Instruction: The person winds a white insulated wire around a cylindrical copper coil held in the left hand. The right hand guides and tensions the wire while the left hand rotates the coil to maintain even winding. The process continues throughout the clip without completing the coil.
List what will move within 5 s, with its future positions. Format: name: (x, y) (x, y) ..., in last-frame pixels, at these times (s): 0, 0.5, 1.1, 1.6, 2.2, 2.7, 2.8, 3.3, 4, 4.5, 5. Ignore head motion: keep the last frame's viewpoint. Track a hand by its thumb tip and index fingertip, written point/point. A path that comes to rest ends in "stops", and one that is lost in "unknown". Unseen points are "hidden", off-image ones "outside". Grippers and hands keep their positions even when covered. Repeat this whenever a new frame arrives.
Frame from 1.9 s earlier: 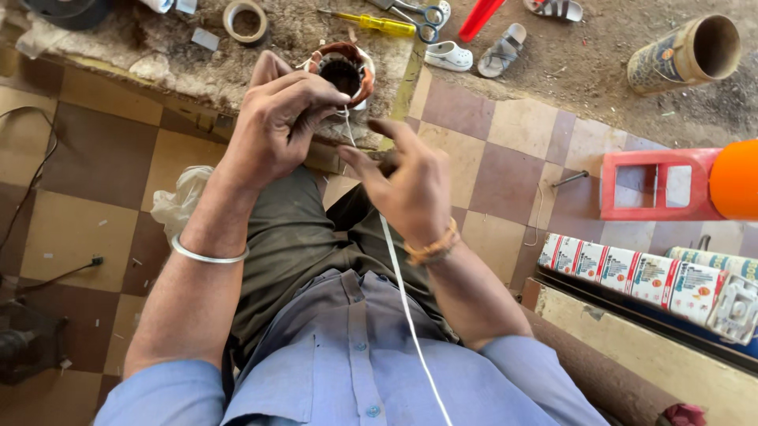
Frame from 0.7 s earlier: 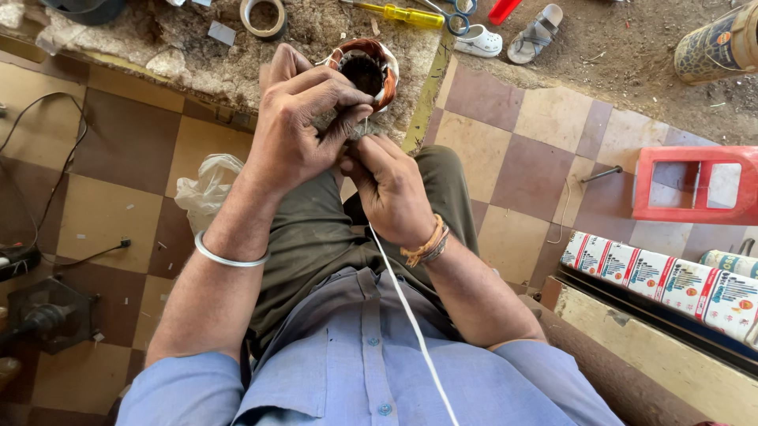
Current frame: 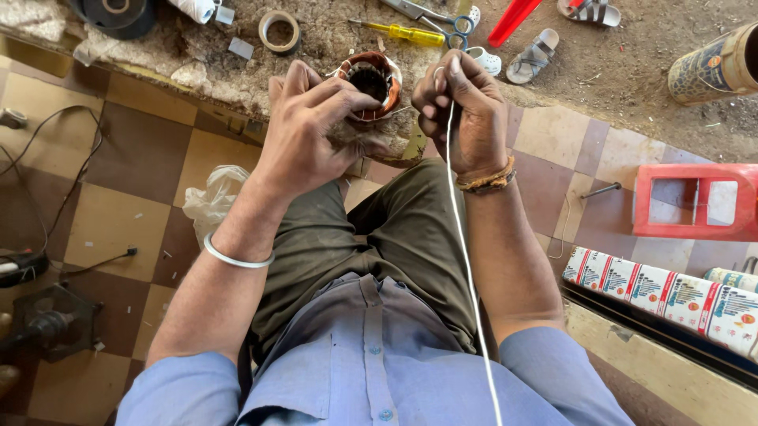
cylindrical copper coil stator: (368, 86) (360, 97) (358, 93) (355, 87) (356, 87) (356, 89) (355, 90) (355, 91) (355, 92) (355, 87) (347, 91)
white insulated wire: (461, 237) (410, 253) (385, 265) (409, 263) (358, 155) (346, 145) (360, 154) (360, 152) (363, 157) (364, 144) (361, 131)
left hand: (371, 134)/(371, 107) (319, 125)/(353, 112) (344, 126)/(346, 117) (336, 101)/(346, 104) (338, 111)/(356, 109) (340, 117)/(356, 110) (340, 117)/(355, 110) (341, 121)/(358, 109) (344, 116)/(350, 62) (344, 118)/(339, 60) (346, 114)/(334, 63)
right hand: (458, 58)/(449, 90) (418, 127)/(408, 151) (450, 332)/(442, 289) outside (372, 149)/(381, 159) (359, 151)/(369, 160) (371, 148)/(382, 160) (370, 140)/(380, 144) (380, 136)/(377, 128) (363, 104)/(373, 87) (351, 66)/(362, 62)

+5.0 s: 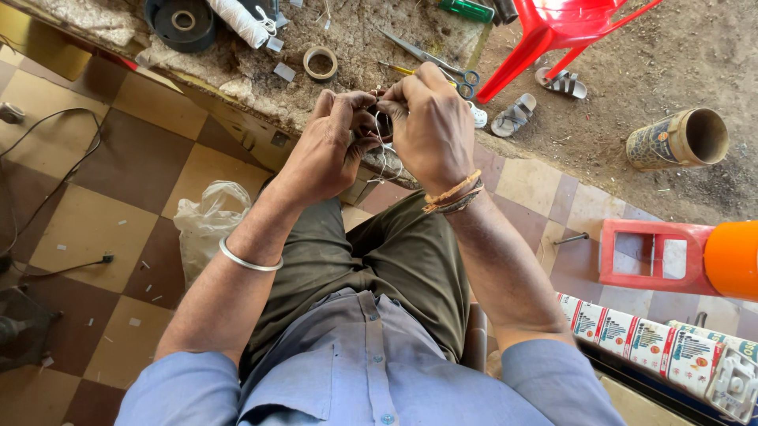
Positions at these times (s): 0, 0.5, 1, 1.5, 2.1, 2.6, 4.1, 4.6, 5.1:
cylindrical copper coil stator: (374, 122) (384, 118) (388, 121) (382, 121) (382, 121) (387, 123) (389, 113) (387, 110) hidden
white insulated wire: (383, 156) (389, 153) (448, 278) (447, 273) (424, 276) (412, 247) (421, 145) (404, 159) (387, 192)
left hand: (370, 141)/(368, 98) (370, 140)/(375, 104) (377, 151)/(388, 141) (375, 144)/(382, 140) (376, 144)/(385, 138) (374, 141)/(385, 142) (392, 150)/(390, 134) (366, 149)/(388, 127) (442, 84)/(420, 62)
right hand: (382, 101)/(392, 100) (442, 63)/(443, 67) outside outside (396, 216)/(388, 212) (375, 203)/(385, 188) (478, 103)/(461, 128) (438, 157)/(417, 178) (415, 153)/(398, 155)

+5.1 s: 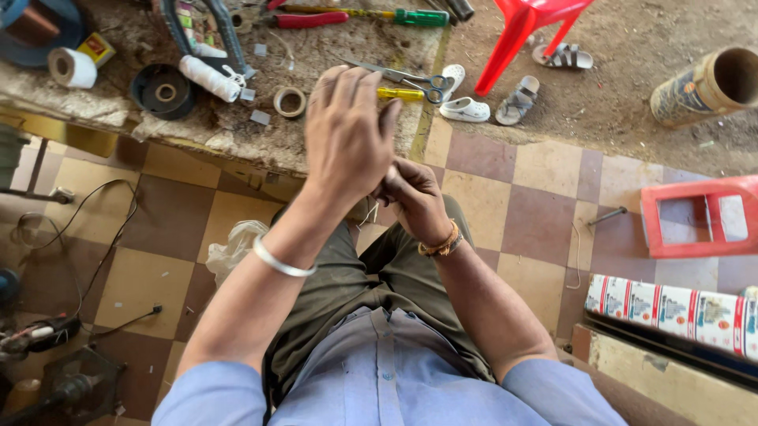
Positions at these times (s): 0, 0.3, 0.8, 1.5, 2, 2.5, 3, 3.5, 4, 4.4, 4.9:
white insulated wire: (372, 212) (375, 208) (379, 205) (377, 210) (383, 209) (378, 176) (371, 187) (441, 200) (442, 197) (390, 190) (380, 177)
left hand: (396, 103)/(373, 87) (397, 106)/(372, 129) (399, 102)/(374, 121) (362, 161)/(363, 151) (365, 160)/(366, 147) (348, 165)/(350, 155) stops
right hand: (391, 170)/(375, 175) (399, 172)/(391, 192) (397, 166)/(389, 187) (398, 164)/(386, 180) (396, 165)/(384, 181) (429, 150)/(416, 174) (396, 195)/(386, 216) (522, 242)/(530, 237) (533, 221)/(533, 214) (404, 183)/(409, 180) (382, 167)/(389, 163)

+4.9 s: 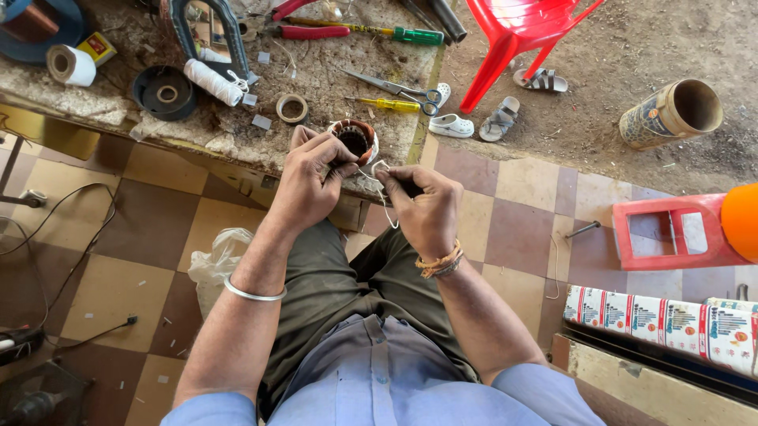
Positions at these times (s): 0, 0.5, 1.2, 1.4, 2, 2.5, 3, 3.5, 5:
white insulated wire: (380, 185) (369, 174) (376, 181) (368, 171) (366, 164) (364, 166) (358, 156) (435, 195) (372, 174)
right hand: (383, 175)/(389, 171) (366, 176)/(374, 176) (373, 160)/(389, 159) (376, 149)/(392, 155) (355, 130)/(353, 123) (356, 138)/(359, 131) (354, 85)/(358, 82) (595, 237)/(585, 231) (398, 175)/(387, 183)

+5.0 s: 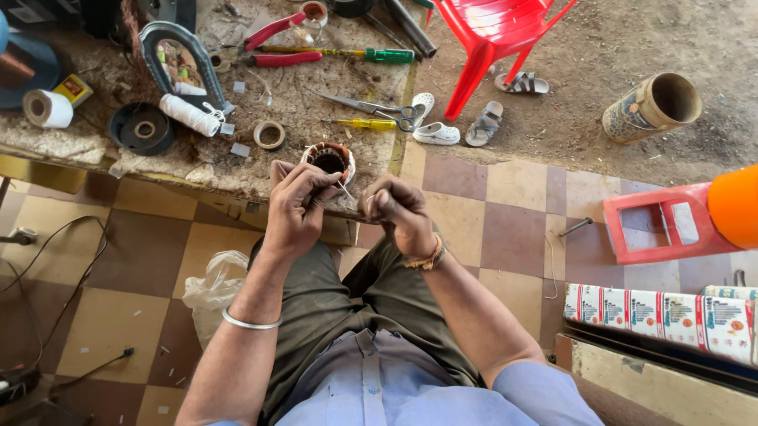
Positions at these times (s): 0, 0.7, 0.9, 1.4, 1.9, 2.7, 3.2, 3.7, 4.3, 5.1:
white insulated wire: (351, 196) (349, 204) (354, 201) (352, 199) (356, 203) (379, 236) (400, 249) (362, 231) (427, 255) (342, 233)
left hand: (333, 188)/(339, 178) (339, 195)/(343, 172) (337, 194)/(341, 178) (324, 207)/(335, 190) (340, 199)/(333, 193) (340, 194)/(341, 190) (336, 187)/(338, 184) stops
right hand: (376, 195)/(367, 204) (357, 195)/(356, 202) (360, 214)/(362, 224) (410, 162)/(404, 178) (391, 177)/(387, 193) (422, 273)/(420, 282) (525, 281)/(530, 280) (379, 257)/(375, 255) (532, 322)/(523, 305) (368, 263)/(347, 258)

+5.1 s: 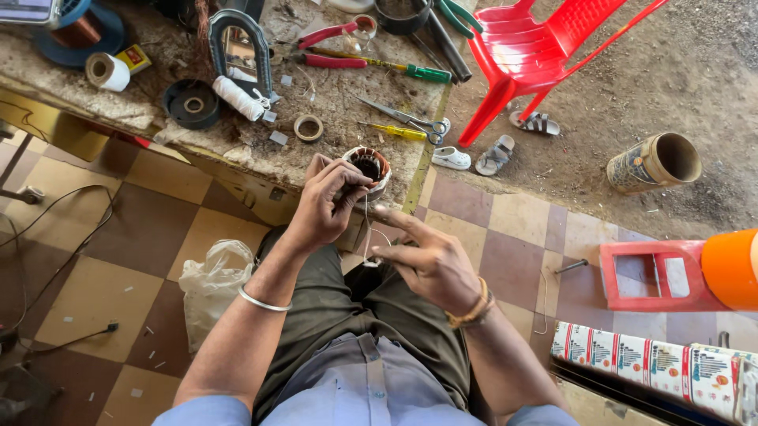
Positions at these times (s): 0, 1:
white insulated wire: (370, 228) (379, 214)
right hand: (391, 260)/(373, 251) (387, 226)/(388, 216)

